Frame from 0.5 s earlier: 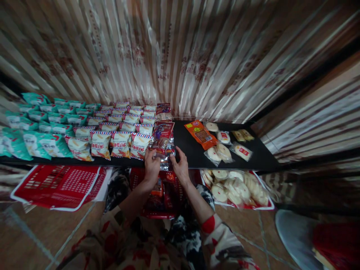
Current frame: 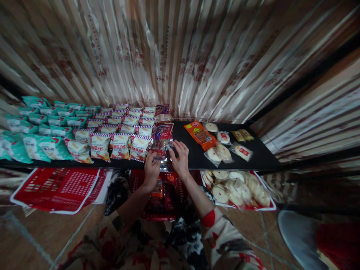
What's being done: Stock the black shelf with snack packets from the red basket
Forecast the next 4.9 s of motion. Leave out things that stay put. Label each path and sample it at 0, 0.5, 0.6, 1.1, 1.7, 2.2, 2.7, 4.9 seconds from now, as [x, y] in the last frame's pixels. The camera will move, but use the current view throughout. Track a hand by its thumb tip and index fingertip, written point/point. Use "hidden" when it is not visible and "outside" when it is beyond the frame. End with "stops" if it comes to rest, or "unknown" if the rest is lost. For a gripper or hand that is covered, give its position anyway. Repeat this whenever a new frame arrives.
red and purple foil snack packet: [162, 140] [160, 138] [159, 138] [159, 137] [157, 136] stops
right hand: [171, 149]/[171, 142] [165, 140]/[165, 134] [164, 139]/[163, 134] [162, 136]/[161, 131] [163, 134]/[161, 129] [165, 133]/[161, 130] [164, 134]/[160, 131] [162, 206]/[158, 205]

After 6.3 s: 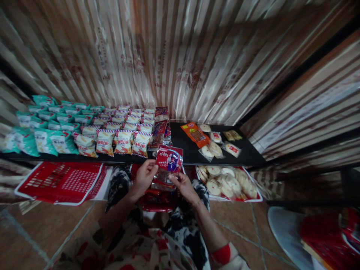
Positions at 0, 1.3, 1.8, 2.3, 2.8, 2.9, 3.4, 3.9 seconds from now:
red and purple foil snack packet: [168, 167] [172, 134] [170, 122] [165, 112] [163, 112] stops
left hand: [158, 166]/[157, 164] [164, 153]/[165, 142] [167, 143]/[168, 133] [168, 124]/[168, 119] [166, 120]/[165, 117] [165, 119]/[165, 117] [165, 119]/[164, 118] [165, 116]/[164, 117]
right hand: [169, 177]/[168, 178] [173, 134]/[173, 133] [171, 123]/[172, 119] [168, 112]/[172, 103] [165, 112]/[166, 105] [165, 111]/[164, 108] stops

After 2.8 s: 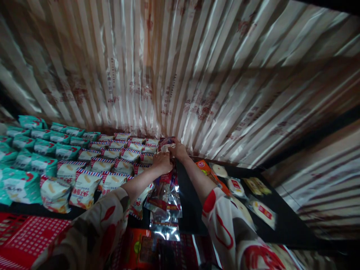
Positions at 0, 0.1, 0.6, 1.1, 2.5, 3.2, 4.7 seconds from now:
left hand: [171, 162]/[170, 157] [170, 161]/[170, 156] [169, 159]/[168, 156] [169, 155]/[168, 155] [169, 154]/[169, 153] [181, 164]/[182, 162] outside
right hand: [170, 148]/[171, 140] [170, 147]/[169, 142] [168, 146]/[167, 144] [168, 146]/[168, 143] [169, 144]/[168, 142] [185, 153]/[182, 149] outside

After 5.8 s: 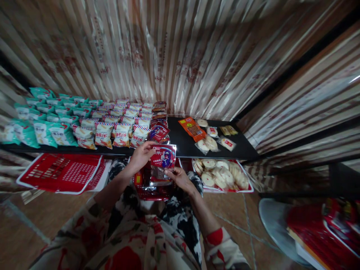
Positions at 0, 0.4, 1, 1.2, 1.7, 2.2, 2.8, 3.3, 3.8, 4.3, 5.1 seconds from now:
red and purple foil snack packet: [163, 164] [169, 156] [174, 138] [174, 121] [162, 102] [160, 104] stops
left hand: [156, 151]/[155, 145] [161, 159]/[160, 156] [167, 143]/[165, 136] [168, 136]/[166, 124] [165, 120]/[165, 112] [164, 117]/[164, 112] [164, 114]/[163, 112] [162, 113]/[161, 110] [162, 113]/[162, 114] [164, 113]/[163, 113] [172, 150]/[176, 149]
right hand: [165, 174]/[163, 174] [170, 166]/[167, 165] [176, 140]/[176, 139] [175, 121]/[176, 121] [161, 105]/[164, 103] [161, 107]/[165, 98] [159, 108]/[160, 104] [159, 108]/[159, 105] [161, 107]/[162, 105] [164, 107]/[163, 106] [182, 135]/[181, 132]

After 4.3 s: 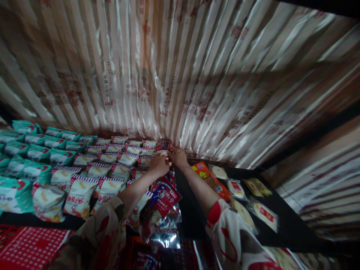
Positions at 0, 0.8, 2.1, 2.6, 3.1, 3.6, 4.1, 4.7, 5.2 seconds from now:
red and purple foil snack packet: [159, 206] [159, 206] [157, 210] [157, 209] [162, 215] [178, 214] [170, 177] [162, 161] [161, 161]
red and purple foil snack packet: [164, 148] [163, 157] [163, 157] [163, 157] [163, 157] [163, 157] [163, 157] hidden hidden
left hand: [169, 163]/[168, 162] [185, 257]/[192, 248] unknown
right hand: [169, 152]/[167, 149] [201, 223]/[197, 208] [160, 235]/[160, 228] [159, 238]/[157, 235] [163, 235]/[162, 228] [183, 230]/[180, 230] [176, 184]/[175, 188] [168, 166]/[167, 169] [167, 164]/[166, 166]

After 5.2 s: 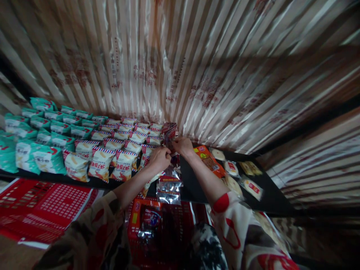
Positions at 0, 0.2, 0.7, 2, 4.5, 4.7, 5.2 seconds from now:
red and purple foil snack packet: [169, 140] [169, 140] [169, 140] [171, 139] [172, 152] stops
red and purple foil snack packet: [149, 225] [149, 225] [149, 225] [149, 225] [159, 226] [164, 218] [173, 204]
left hand: [167, 155]/[170, 153] [161, 145]/[163, 144] [160, 140]/[161, 140] [167, 139]/[167, 137] unknown
right hand: [174, 143]/[174, 145] [174, 142]/[173, 145] [175, 142]/[174, 145] [175, 146]/[180, 141] [170, 226]/[169, 233] [180, 223]/[177, 224] [186, 229]/[181, 217]

